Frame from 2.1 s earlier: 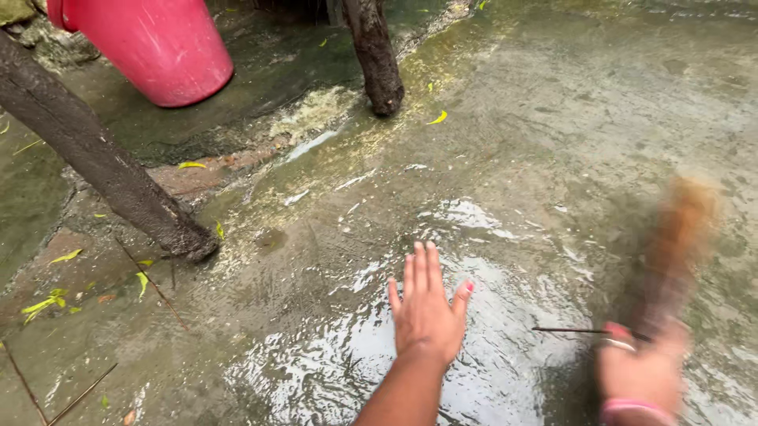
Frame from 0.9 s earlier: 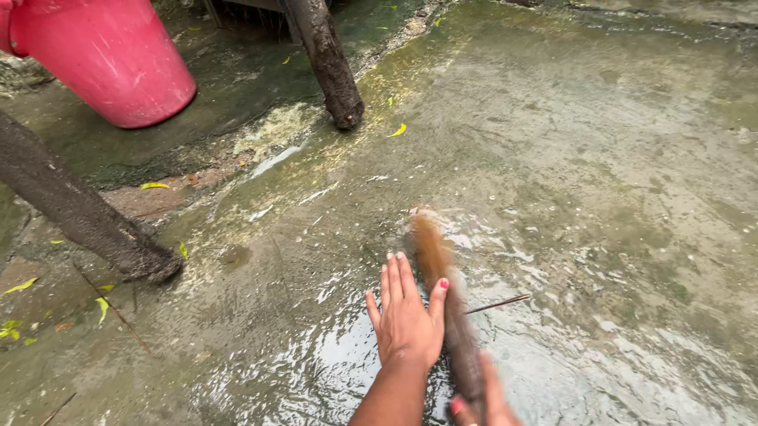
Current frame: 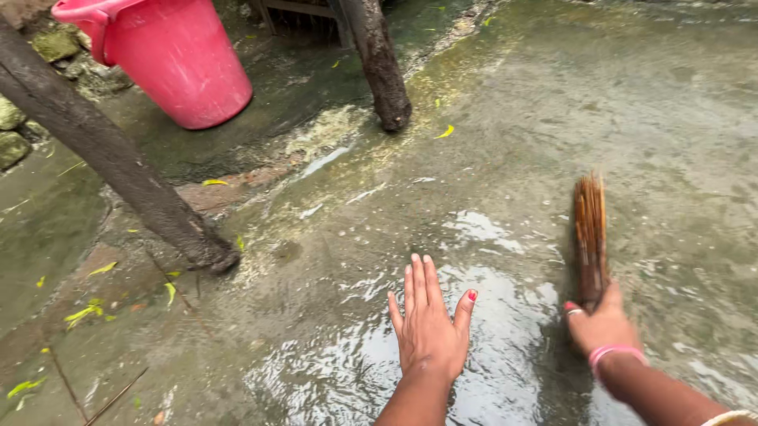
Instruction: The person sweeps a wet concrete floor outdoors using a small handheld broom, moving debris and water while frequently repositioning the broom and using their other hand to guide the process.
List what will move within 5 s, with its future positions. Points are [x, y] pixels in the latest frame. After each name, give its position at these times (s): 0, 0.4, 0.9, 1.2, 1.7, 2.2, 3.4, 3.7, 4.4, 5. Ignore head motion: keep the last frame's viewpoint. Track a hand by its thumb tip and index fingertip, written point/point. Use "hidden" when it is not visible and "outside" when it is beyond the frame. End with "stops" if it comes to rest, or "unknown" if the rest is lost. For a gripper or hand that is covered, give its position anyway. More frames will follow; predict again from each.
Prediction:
handheld stick broom: [591, 254] [452, 247] [374, 295] [363, 271] [332, 300] [399, 267] [296, 327] [316, 283] [314, 291] [314, 300]
left hand: [471, 292]/[422, 259] [431, 296]/[383, 264] [399, 298]/[348, 273] [374, 298]/[321, 272] [340, 317]/[288, 294] [327, 327]/[275, 303] [344, 340]/[294, 360] [355, 315]/[325, 321] [344, 334]/[306, 303] [334, 343]/[297, 321]
right hand: [564, 306]/[609, 279] [481, 316]/[492, 263] [390, 365]/[399, 332] [397, 330]/[401, 281] [357, 358]/[365, 330] [404, 318]/[427, 270] [343, 394]/[333, 369] [396, 344]/[397, 304] [416, 360]/[414, 314] [416, 365]/[415, 317]

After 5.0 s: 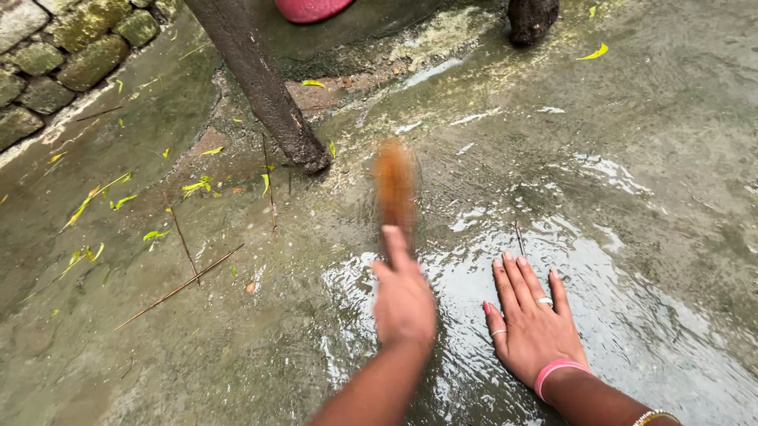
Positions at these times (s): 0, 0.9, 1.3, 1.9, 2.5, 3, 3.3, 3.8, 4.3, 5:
handheld stick broom: [397, 219] [328, 259] [327, 266] [278, 309] [225, 314] [248, 315] [327, 305] [251, 315] [180, 355] [304, 335]
left hand: [410, 266]/[377, 236] [350, 311]/[310, 274] [334, 300]/[306, 263] [287, 369]/[265, 326] [245, 360]/[213, 325] [254, 370]/[231, 331] [320, 386]/[310, 334] [255, 402]/[233, 355] [201, 411]/[163, 375] [278, 421]/[278, 367]
right hand: [491, 309]/[501, 261] [491, 307]/[498, 259] [478, 303]/[495, 259] [415, 351]/[425, 293] [380, 326]/[389, 270] [387, 326]/[395, 270] [382, 310]/[397, 259] [328, 326]/[337, 274] [338, 336]/[350, 282] [344, 339]/[356, 286]

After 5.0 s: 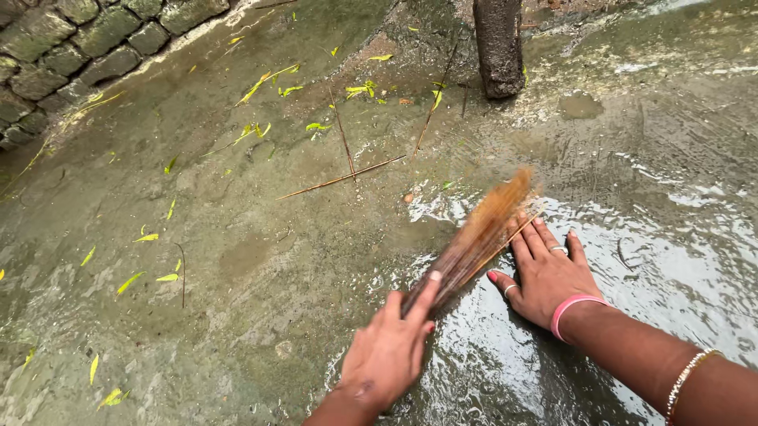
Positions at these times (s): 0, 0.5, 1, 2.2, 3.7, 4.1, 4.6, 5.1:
handheld stick broom: [464, 254] [477, 231] [472, 235] [432, 112] [517, 235] [525, 228] stops
left hand: [427, 324]/[431, 277] [445, 308]/[443, 258] [461, 304]/[422, 271] [489, 190]/[472, 176] [537, 278]/[521, 289] [542, 278]/[532, 276] [539, 267]/[534, 272] [527, 270]/[511, 280]
right hand: [492, 273]/[514, 225] [494, 277]/[514, 228] [490, 275]/[509, 222] [489, 282]/[507, 225] [534, 236]/[514, 283] [549, 219]/[534, 275] [553, 211]/[543, 274] [535, 215]/[535, 270]

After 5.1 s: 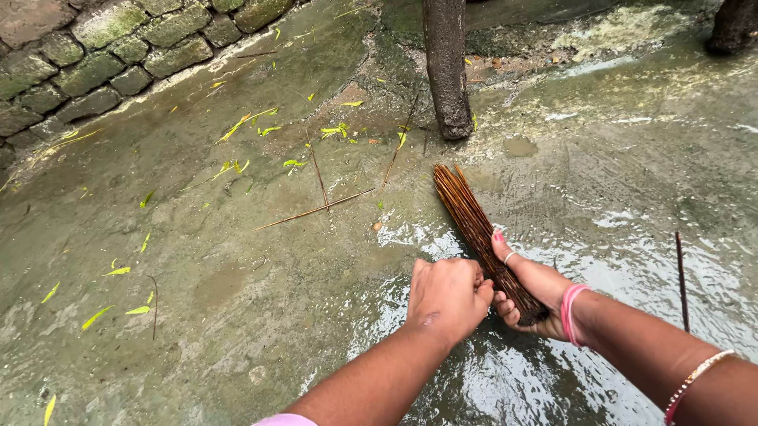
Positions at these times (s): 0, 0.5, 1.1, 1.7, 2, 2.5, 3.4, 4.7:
handheld stick broom: [486, 245] [481, 253] [482, 246] [674, 210] [459, 246] [663, 199] [604, 216] [346, 253]
left hand: [490, 284]/[476, 294] [503, 286]/[497, 275] [507, 280]/[499, 277] [437, 277]/[424, 256] [435, 268]/[420, 247] [447, 271]/[423, 241] [448, 266]/[412, 247] [355, 282]/[328, 290]
right hand: [495, 235]/[497, 285] [511, 242]/[501, 301] [514, 242]/[507, 294] [635, 227]/[682, 234] [476, 283]/[497, 249] [626, 221]/[676, 215] [582, 243]/[619, 239] [493, 284]/[493, 266]

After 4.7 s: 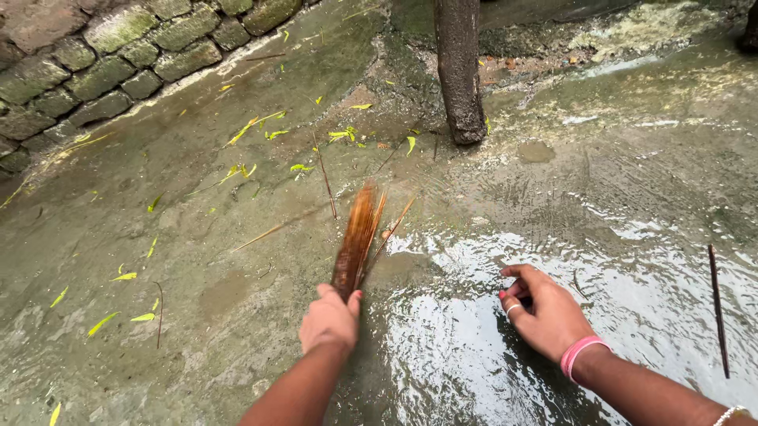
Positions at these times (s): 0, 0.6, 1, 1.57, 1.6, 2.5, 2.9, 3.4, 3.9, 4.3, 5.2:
handheld stick broom: [352, 260] [356, 286] [367, 273] [238, 298] [235, 294] [345, 239] [529, 221] [719, 222] [635, 229] outside outside
left hand: [361, 291]/[333, 298] [347, 330]/[316, 330] [366, 338]/[339, 348] [262, 344]/[231, 365] [259, 337]/[229, 362] [371, 256]/[359, 291] [551, 213]/[539, 228] [695, 250]/[665, 248] [618, 257]/[615, 262] [673, 263]/[653, 266] [668, 247]/[617, 235]
right hand: [505, 295]/[504, 276] [486, 295]/[488, 266] [476, 287]/[484, 262] [479, 294]/[483, 269] [479, 294]/[483, 269] [468, 263]/[484, 237] [569, 197]/[566, 234] [686, 229]/[682, 245] [667, 276]/[669, 243] outside outside

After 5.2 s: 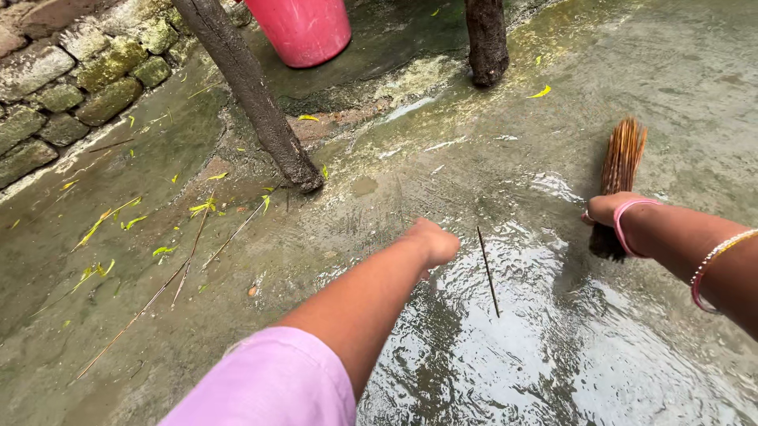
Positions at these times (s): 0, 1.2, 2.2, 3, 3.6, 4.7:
handheld stick broom: [617, 189] [471, 238] [474, 239] [552, 218] [545, 173] [537, 220]
left hand: [452, 242]/[430, 240] [443, 215]/[406, 210] [447, 210]/[406, 208] [439, 218]/[397, 211] [435, 217]/[395, 209] [436, 224]/[399, 215]
right hand: [586, 215]/[591, 230] [481, 273]/[492, 268] [483, 276]/[488, 267] [547, 262]/[564, 259] [532, 211]/[542, 218] [527, 259]/[551, 254]

